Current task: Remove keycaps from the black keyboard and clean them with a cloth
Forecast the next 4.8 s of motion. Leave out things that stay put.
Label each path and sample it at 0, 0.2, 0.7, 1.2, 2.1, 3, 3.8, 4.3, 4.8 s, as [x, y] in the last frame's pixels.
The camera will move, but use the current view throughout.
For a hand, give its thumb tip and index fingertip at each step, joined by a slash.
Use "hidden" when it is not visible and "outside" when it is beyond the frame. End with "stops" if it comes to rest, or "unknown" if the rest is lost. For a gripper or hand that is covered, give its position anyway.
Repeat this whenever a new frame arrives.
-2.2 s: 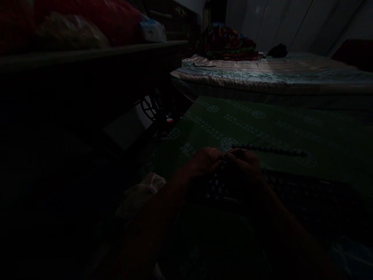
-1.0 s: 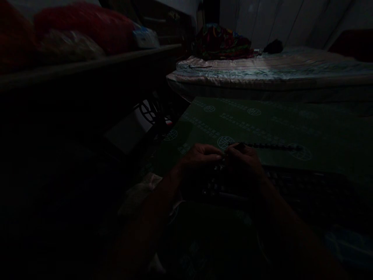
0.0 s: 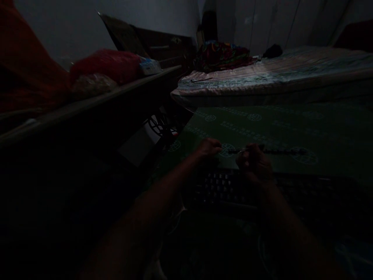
black keycap puller with brush: [252, 149] [255, 148] [253, 147] [252, 147] [250, 147] [215, 163] [218, 159] [221, 158] [229, 153]
black keycap: hidden hidden hidden hidden hidden hidden hidden [215, 168] [209, 161]
left hand: [222, 151]/[223, 151] [226, 149]/[228, 149] [226, 152]/[227, 153] [227, 151]/[227, 153] [219, 149]/[218, 151] [210, 173]/[217, 171] [212, 171]/[217, 170] [212, 171]/[216, 172] [208, 163]/[210, 163]
right hand: [254, 142]/[249, 147] [259, 141]/[254, 147] [255, 141]/[251, 146] [255, 142]/[249, 147] [250, 143]/[246, 148] [209, 170]/[213, 173] [211, 166]/[213, 169] [212, 163]/[216, 165] [218, 151]/[223, 156]

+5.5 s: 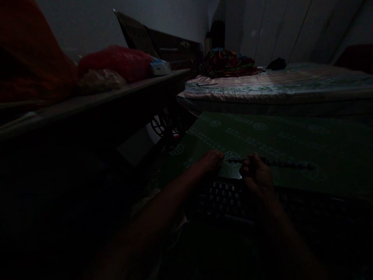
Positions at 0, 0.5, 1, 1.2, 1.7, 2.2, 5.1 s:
black keycap puller with brush: [253, 159] [254, 159] [253, 159] [253, 158] [253, 158] [253, 158] [244, 152]
left hand: [221, 162]/[221, 164] [224, 159]/[223, 162] [226, 159]/[225, 161] [226, 159]/[225, 162] [225, 159]/[224, 161] [224, 159]/[225, 158] [211, 170]/[210, 170]
right hand: [253, 151]/[253, 158] [254, 151]/[252, 157] [253, 150]/[252, 157] [252, 151]/[251, 156] [251, 150]/[251, 156] [250, 150]/[250, 156] [233, 147]/[232, 155]

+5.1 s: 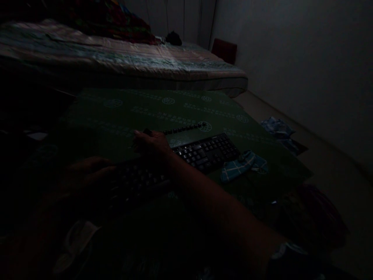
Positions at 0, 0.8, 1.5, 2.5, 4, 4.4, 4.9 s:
black keycap puller with brush: [148, 133] [147, 133] [141, 143] [121, 161] [117, 166] [109, 169] [110, 163]
left hand: [112, 167]/[113, 168] [114, 167]/[112, 168] [110, 178]/[111, 177] [110, 180]/[111, 178] [108, 184]/[112, 179] [110, 183]/[112, 180] [111, 184]/[117, 178]
right hand: [132, 132]/[135, 141] [131, 130]/[134, 141] [125, 141]/[131, 150] [104, 166]/[113, 171] [106, 173]/[114, 175] [102, 177]/[118, 179] [104, 174]/[115, 177]

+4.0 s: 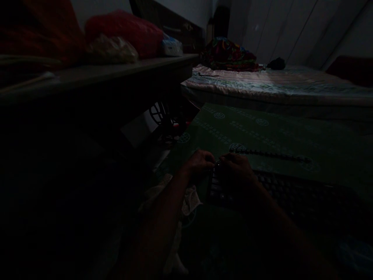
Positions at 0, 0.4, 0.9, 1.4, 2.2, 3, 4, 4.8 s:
black keycap puller with brush: [226, 158] [219, 157] [221, 153] [230, 150] [230, 145] [226, 142] [229, 145] [232, 146]
right hand: [220, 159]/[220, 163] [214, 160]/[221, 166] [216, 159]/[219, 164] [221, 151]/[224, 158] [233, 151]/[226, 138] [218, 154]/[219, 152] [216, 158]/[222, 155] [217, 158]/[222, 155]

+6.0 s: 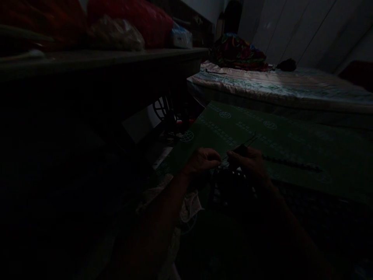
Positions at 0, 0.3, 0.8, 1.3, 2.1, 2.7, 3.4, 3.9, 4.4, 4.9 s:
black keycap puller with brush: [240, 149] [238, 150] [234, 152] [228, 156] [224, 158] [223, 158] [230, 157] [234, 154] [233, 154] [237, 152]
left hand: [220, 164]/[221, 163] [219, 163]/[221, 163] [218, 166]/[221, 168] [218, 168]/[219, 170] [218, 167]/[219, 168] [219, 167]/[221, 169] [224, 169]/[224, 170] [223, 165]/[225, 164] [220, 162]/[221, 158] [218, 162]/[222, 155]
right hand: [226, 152]/[231, 159] [225, 153]/[230, 159] [224, 158]/[227, 161] [222, 159]/[225, 164] [220, 163]/[223, 167] [220, 164]/[223, 167] [221, 160]/[224, 167] [225, 156]/[225, 160] [222, 157]/[222, 160] [224, 153]/[224, 157]

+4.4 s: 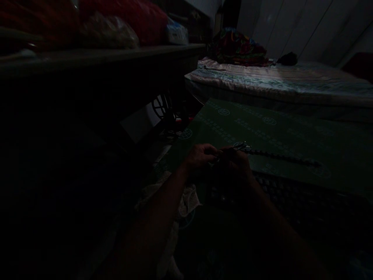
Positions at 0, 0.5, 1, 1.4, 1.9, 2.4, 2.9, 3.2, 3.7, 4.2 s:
black keycap puller with brush: [230, 151] [234, 148] [233, 149] [233, 147] [236, 146] [244, 142] [243, 149] outside outside hidden
left hand: [217, 159]/[219, 154] [216, 159]/[219, 152] [218, 154]/[215, 150] [218, 152]/[214, 150] [221, 150]/[217, 152] [221, 151]/[215, 153] [216, 153]/[213, 151] [218, 152]/[213, 151] stops
right hand: [219, 154]/[219, 156] [221, 150]/[221, 153] [223, 148]/[221, 150] [222, 146]/[219, 149] [225, 142]/[221, 148] [234, 136]/[230, 142] [229, 158]/[234, 168] [359, 229]/[362, 237] outside outside

